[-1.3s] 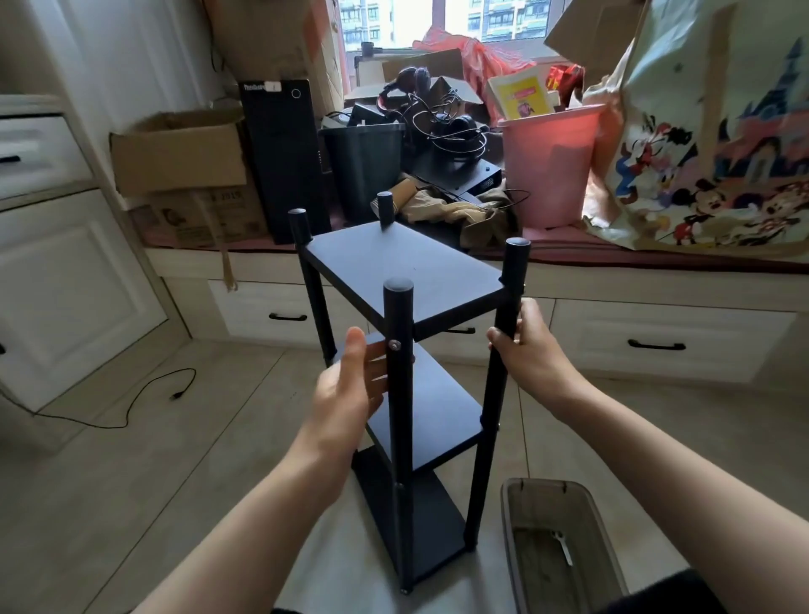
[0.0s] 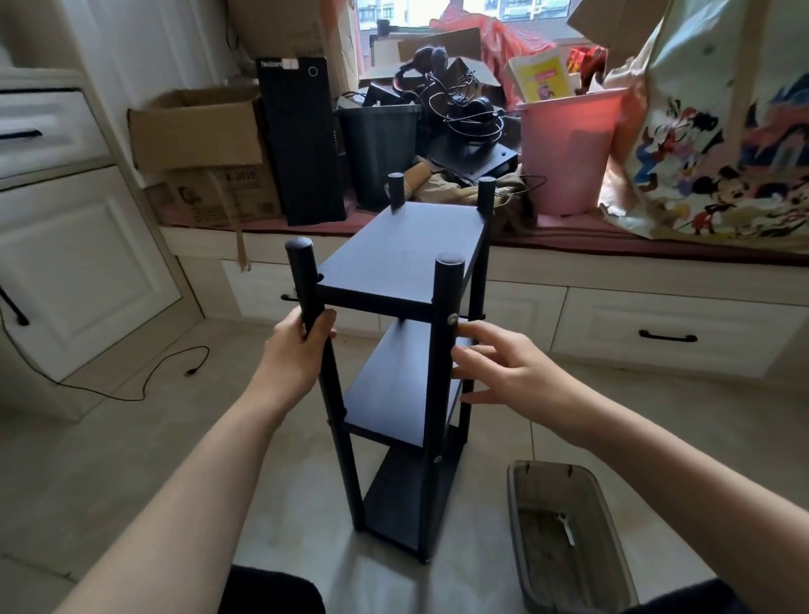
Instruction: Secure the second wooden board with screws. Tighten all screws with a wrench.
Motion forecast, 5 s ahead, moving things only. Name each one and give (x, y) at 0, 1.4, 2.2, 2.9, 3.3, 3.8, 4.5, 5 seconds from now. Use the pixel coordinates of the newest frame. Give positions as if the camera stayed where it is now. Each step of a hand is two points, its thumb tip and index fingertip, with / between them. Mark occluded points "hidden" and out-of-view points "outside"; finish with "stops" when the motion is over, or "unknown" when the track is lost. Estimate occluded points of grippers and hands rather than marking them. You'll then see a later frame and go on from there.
black three-tier shelf rack: (398, 386) (395, 385) (411, 365) (439, 365) (442, 364) (464, 366) (466, 347) (468, 344)
translucent gray plastic bin: (566, 538) (566, 538) (566, 538) (566, 538) (572, 524) (539, 538) (544, 501) (544, 501)
left hand: (328, 308)/(334, 318) (436, 384)/(433, 382) (444, 322)/(450, 312) (486, 318)/(491, 308) (480, 319)/(489, 312) (472, 309)/(483, 304) (473, 305)/(483, 300) (480, 311)/(484, 303)
right hand: (453, 345)/(434, 328) (445, 264)/(429, 268) (477, 211)/(465, 213) (528, 446)/(523, 448) (508, 542)/(528, 548) (485, 556)/(497, 573) (543, 546)/(529, 565) (541, 550)/(534, 559)

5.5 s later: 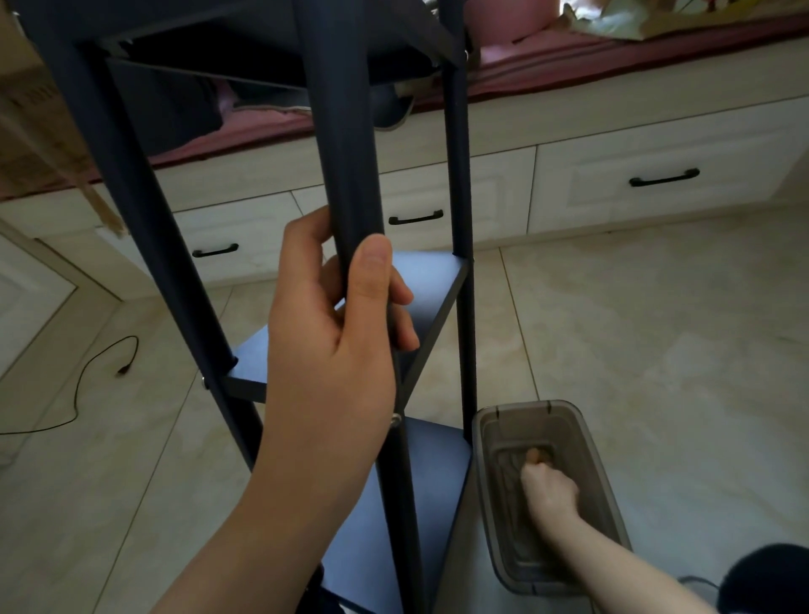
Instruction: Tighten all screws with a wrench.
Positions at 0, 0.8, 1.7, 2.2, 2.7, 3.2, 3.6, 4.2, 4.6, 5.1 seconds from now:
black three-tier shelf rack: (373, 310) (372, 322) (280, 396) (253, 416) (292, 386) (296, 377) (299, 380) (267, 400) (246, 401) (228, 409)
left hand: (372, 228)/(383, 212) (374, 238)/(387, 211) (247, 236)/(283, 248) (135, 253)/(244, 311) (148, 133)/(256, 212) (203, 186)/(234, 174) (189, 199)/(227, 176) (136, 223)/(162, 203) (99, 233)/(144, 205) (49, 250)/(126, 221)
right hand: (545, 476)/(538, 459) (537, 470)/(532, 467) (480, 277)/(466, 293) (312, 171)/(325, 197) (307, 139)/(316, 172) (293, 107)/(288, 120) (278, 103)/(266, 99) (189, 116)/(189, 126) (169, 120)/(156, 122) (137, 128)/(132, 130)

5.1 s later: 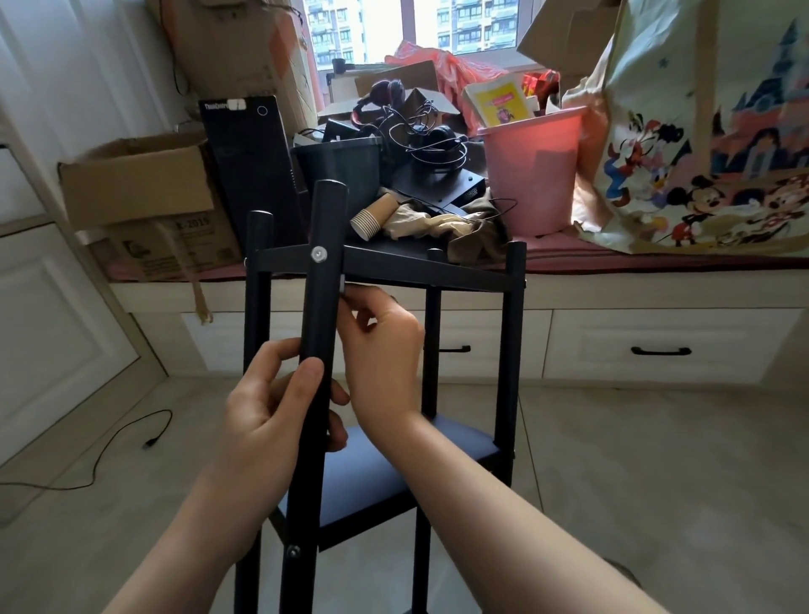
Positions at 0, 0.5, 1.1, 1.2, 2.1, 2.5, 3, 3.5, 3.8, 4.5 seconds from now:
black three-tier shelf rack: (367, 468) (361, 476) (359, 475) (359, 477) (365, 484) (361, 483) (368, 486) (366, 485) (362, 491) (362, 493)
small silver wrench: (344, 285) (345, 306) (353, 297) (355, 293) (345, 289) (342, 296) (353, 295) (344, 291) (347, 290) (346, 296)
left hand: (316, 363)/(329, 347) (318, 368)/(330, 348) (321, 373)/(330, 352) (320, 373)/(329, 352) (316, 379)/(330, 357) (312, 377)/(326, 354) (316, 380)/(329, 359) (320, 378)/(331, 358) (316, 378)/(331, 354) (312, 378)/(331, 360)
right hand: (337, 297)/(331, 296) (344, 320)/(337, 332) (360, 312)/(360, 334) (358, 306)/(357, 323) (334, 296)/(325, 322) (346, 308)/(338, 335) (352, 306)/(345, 326) (346, 303)/(334, 326) (340, 300)/(328, 326) (345, 312)/(340, 336)

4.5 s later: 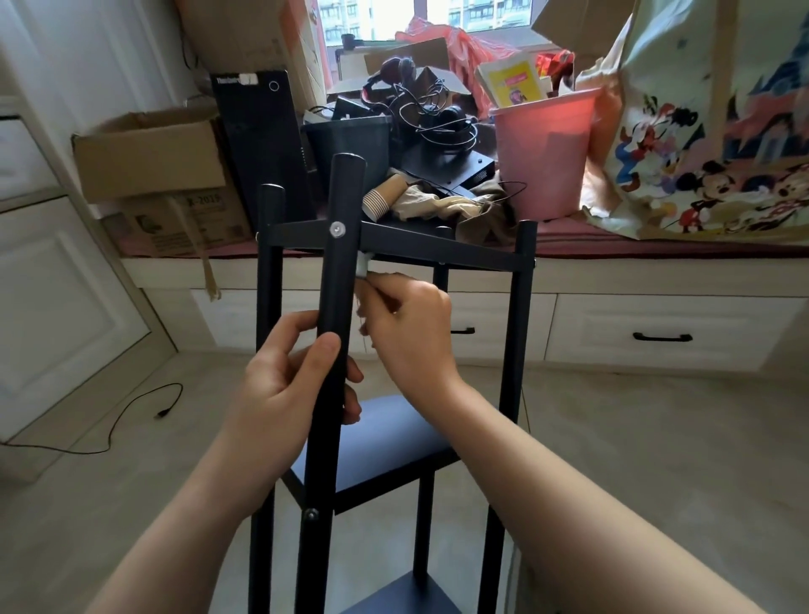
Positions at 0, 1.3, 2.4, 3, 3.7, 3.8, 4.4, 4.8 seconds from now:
black three-tier shelf rack: (379, 443) (375, 429) (349, 438) (334, 452) (309, 451) (315, 451) (403, 468) (429, 470)
small silver wrench: (363, 266) (494, 328) (445, 336) (404, 345) (373, 304) (371, 301) (387, 278) (419, 269)
left hand: (334, 337)/(350, 323) (301, 333)/(295, 301) (219, 364)/(225, 343) (237, 364)/(186, 315) (419, 398)/(421, 414) (416, 402)/(421, 416) (388, 384)/(415, 372) (382, 369)/(412, 363)
right hand: (362, 280)/(356, 304) (483, 345)/(481, 347) (443, 357)/(439, 358) (408, 368)/(401, 364) (376, 326)/(366, 324) (375, 321)/(362, 317) (390, 297)/(369, 289) (412, 297)/(399, 291)

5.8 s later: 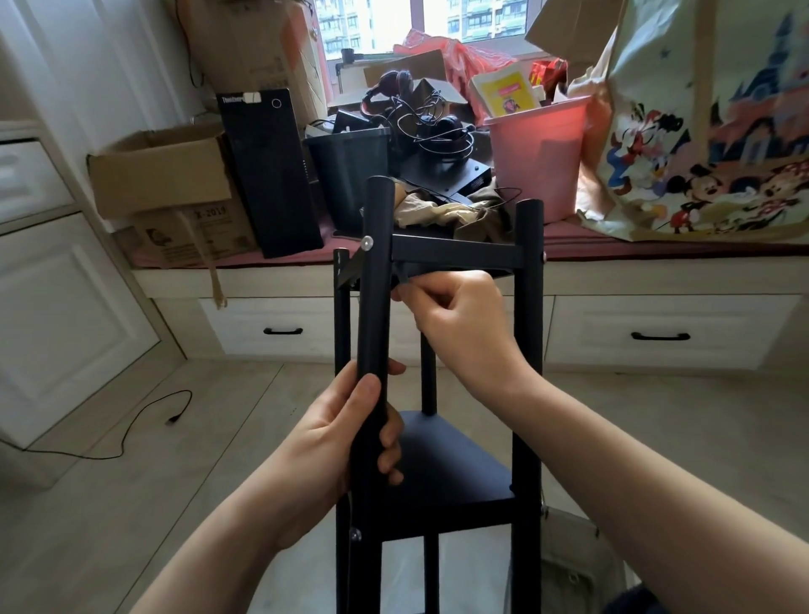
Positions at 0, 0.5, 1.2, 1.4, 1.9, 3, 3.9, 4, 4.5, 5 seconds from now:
black three-tier shelf rack: (436, 465) (441, 465) (446, 467) (445, 469) (447, 471) (451, 470) (459, 477) stops
small silver wrench: (402, 277) (395, 276) (401, 272) (415, 280) (422, 279) (397, 271) (424, 280) (427, 278) (423, 276) (432, 288)
left hand: (378, 378)/(410, 377) (383, 380)/(410, 379) (388, 382)/(410, 382) (390, 377)/(413, 382) (389, 384)/(415, 383) (393, 392)/(411, 387) (403, 386)/(425, 388) (400, 391)/(425, 388) (405, 393)/(430, 394) (406, 390)/(422, 389)
right hand: (405, 284)/(392, 297) (397, 288)/(381, 301) (399, 286)/(383, 296) (414, 296)/(405, 313) (423, 289)/(417, 311) (393, 273)/(384, 291) (427, 288)/(426, 312) (430, 287)/(429, 313) (418, 285)/(411, 310) (404, 276)/(393, 289)

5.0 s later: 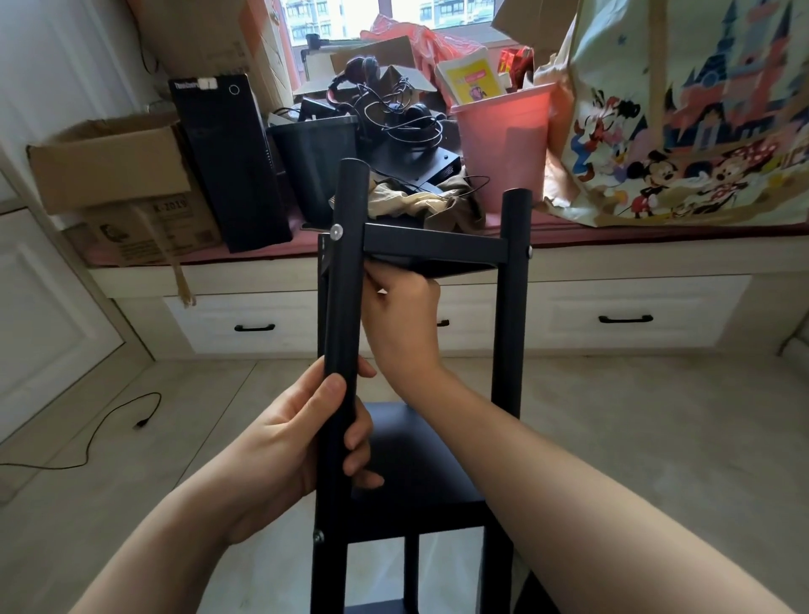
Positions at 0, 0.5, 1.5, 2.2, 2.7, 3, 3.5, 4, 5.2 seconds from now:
black three-tier shelf rack: (412, 462) (405, 452) (380, 442) (380, 429) (371, 423) (358, 424) (349, 421) (372, 428) (377, 440)
small silver wrench: (386, 276) (396, 289) (455, 275) (439, 275) (394, 292) (366, 290) (347, 284) (383, 293) hidden
left hand: (353, 380)/(376, 379) (344, 351)/(376, 352) (326, 351)/(348, 331) (318, 341)/(326, 326) (275, 332)/(254, 302) (360, 363)/(366, 351) (352, 354)/(379, 363) (354, 363)/(383, 378) (345, 376)/(374, 393)
right hand: (359, 265)/(348, 278) (398, 305)/(396, 327) (444, 294)/(429, 303) (428, 292)/(416, 304) (394, 318)/(380, 328) (367, 314)/(354, 321) (349, 312)/(335, 319) (381, 307)/(366, 322) (371, 275)/(358, 300)

